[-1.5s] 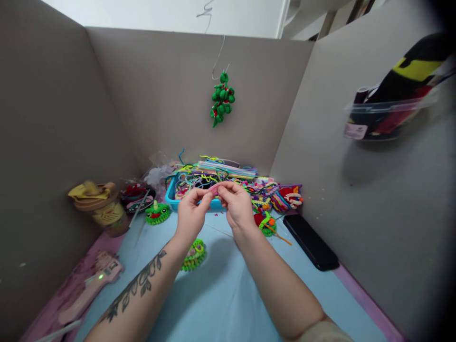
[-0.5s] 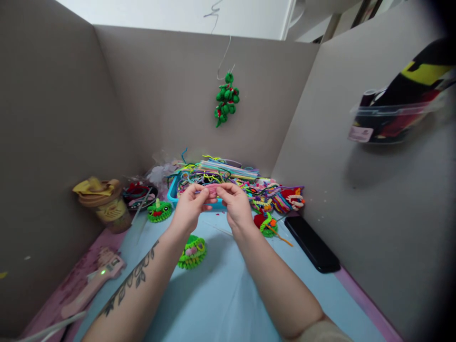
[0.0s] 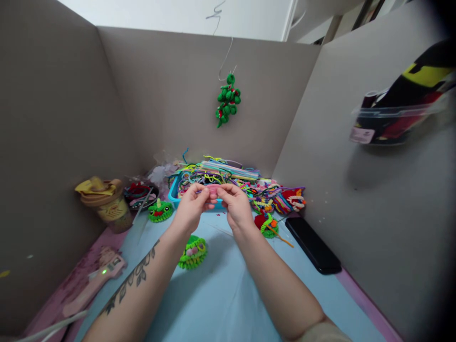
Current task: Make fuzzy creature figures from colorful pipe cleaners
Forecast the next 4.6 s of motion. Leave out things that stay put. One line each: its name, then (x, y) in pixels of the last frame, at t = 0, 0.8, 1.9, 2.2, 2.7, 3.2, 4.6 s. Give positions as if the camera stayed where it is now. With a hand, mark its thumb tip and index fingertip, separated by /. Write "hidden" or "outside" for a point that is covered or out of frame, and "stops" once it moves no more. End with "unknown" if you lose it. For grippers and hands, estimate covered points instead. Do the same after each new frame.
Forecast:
left hand: (214, 188)/(207, 193) (215, 192)/(212, 197) (216, 193)/(212, 198) (217, 192)/(212, 198) (216, 197)/(217, 202) (215, 193)/(212, 198) (218, 191)/(217, 194)

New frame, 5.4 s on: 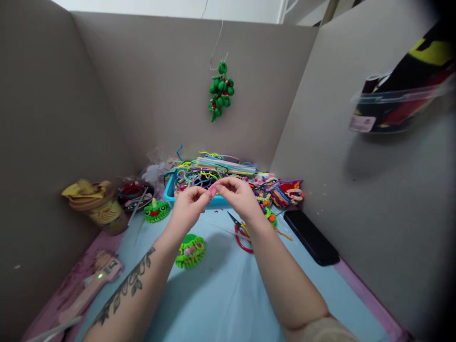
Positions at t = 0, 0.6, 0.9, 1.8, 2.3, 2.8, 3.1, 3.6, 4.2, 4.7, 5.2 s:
small light pink pipe cleaner ear: (212, 189) (216, 192) (214, 191) (207, 209) (199, 228) (199, 236) hidden hidden hidden hidden (200, 238)
left hand: (214, 192)/(213, 200) (220, 197)/(220, 208) (219, 196)/(219, 206) (182, 202)/(182, 199) (200, 268)/(200, 224) (197, 265)/(198, 223) (194, 261)/(198, 224) (193, 260)/(199, 225) (199, 266)/(199, 227) (199, 261)/(200, 228) (173, 265)/(172, 218)
right hand: (216, 186)/(213, 189) (219, 187)/(216, 193) (218, 186)/(215, 191) (210, 202)/(208, 210) (201, 224)/(198, 230) (200, 231)/(199, 237) (199, 234)/(198, 239) (197, 239)/(198, 242) (198, 236)/(197, 235) (200, 235)/(200, 240) (203, 243)/(207, 237)

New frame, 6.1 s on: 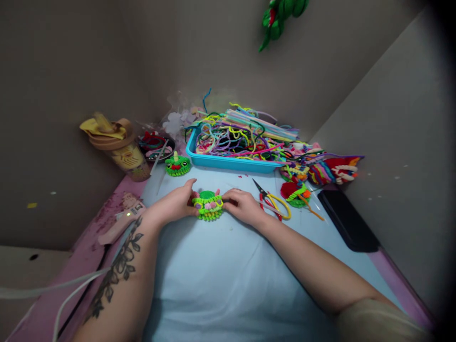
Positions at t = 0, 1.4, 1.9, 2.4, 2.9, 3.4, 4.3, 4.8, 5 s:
right hand: (223, 204)/(219, 202) (225, 203)/(219, 200) (222, 202)/(221, 202) (226, 205)/(221, 206) (223, 206)/(218, 207) (223, 205)/(219, 205) (225, 203)/(220, 203) (229, 199)/(221, 186) (233, 195)/(224, 184)

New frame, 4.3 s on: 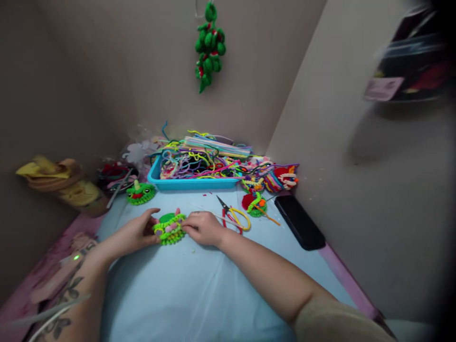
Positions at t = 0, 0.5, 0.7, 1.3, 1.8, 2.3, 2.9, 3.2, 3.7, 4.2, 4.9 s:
green fuzzy creature with pink features: (170, 229) (168, 231) (168, 233) (158, 236) stops
long hot pink pipe cleaner: hidden hidden hidden hidden (160, 180) (100, 136) outside hidden hidden (145, 167) (179, 135)
left hand: (160, 237)/(162, 214) (161, 242)/(162, 209) (162, 245)/(163, 207) (142, 213)/(149, 204) (145, 217)/(148, 207) (147, 218)/(150, 208) (137, 207)/(140, 202) (132, 209)/(141, 207) (188, 208)/(193, 205) unknown
right hand: (183, 229)/(180, 229) (191, 223)/(181, 211) (194, 218)/(184, 209) (204, 175)/(201, 175) (215, 168)/(216, 168) (208, 142)/(211, 148) (164, 211)/(168, 211) (187, 215)/(180, 205) (204, 223)/(203, 211) (202, 211)/(199, 216) (209, 170)/(205, 171)

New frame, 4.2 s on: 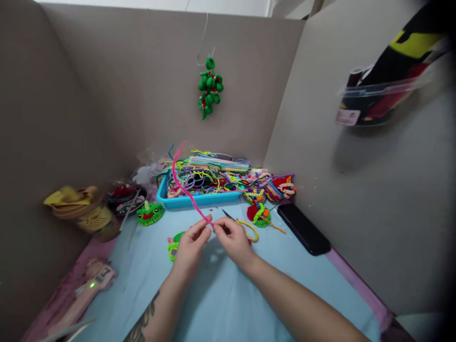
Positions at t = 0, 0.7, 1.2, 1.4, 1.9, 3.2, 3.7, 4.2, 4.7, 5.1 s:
long hot pink pipe cleaner: (182, 188) (198, 159) (178, 158) (178, 158) (178, 158) (178, 158) (178, 158) hidden hidden hidden
long red pipe cleaner: hidden hidden (214, 172) (212, 163) (240, 138) (210, 208) (210, 208) (205, 211) (202, 212) (228, 211)
short black pipe cleaner: hidden hidden (216, 161) (217, 146) (271, 122) (163, 210) (165, 211) (163, 215) (160, 213) (196, 209)
right hand: (216, 223)/(213, 228) (215, 184)/(210, 185) (214, 166)/(213, 166) (218, 154)/(218, 153) (250, 130)/(254, 128) (207, 197)/(206, 194) (222, 182)/(219, 181) (212, 206)/(214, 206) (218, 209)/(217, 208) (222, 215)/(223, 223)

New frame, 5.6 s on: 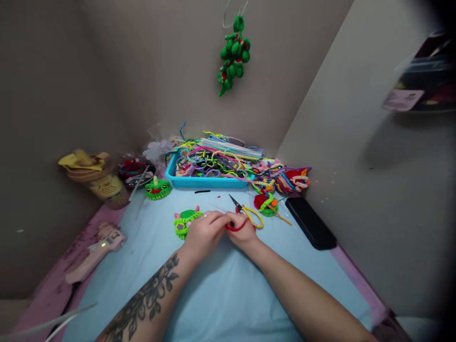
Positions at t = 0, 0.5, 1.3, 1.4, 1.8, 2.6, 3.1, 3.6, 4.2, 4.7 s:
long red pipe cleaner: (238, 227) (222, 205) (218, 205) (220, 189) (229, 190) (242, 248) (251, 248) (251, 253) (261, 247) (260, 246)
left hand: (226, 225)/(235, 221) (207, 202)/(208, 201) (195, 197)/(192, 189) (200, 200)/(194, 189) (218, 224)/(220, 222) (222, 266)/(219, 274) (227, 266)/(226, 269) unknown
right hand: (223, 224)/(227, 229) (250, 197)/(248, 199) (243, 204)/(244, 205) (243, 205)/(242, 207) (227, 234)/(224, 234) (224, 253)/(220, 255) (223, 251)/(219, 252) (221, 257)/(213, 253) (228, 245)/(226, 245) (227, 247)/(227, 244)

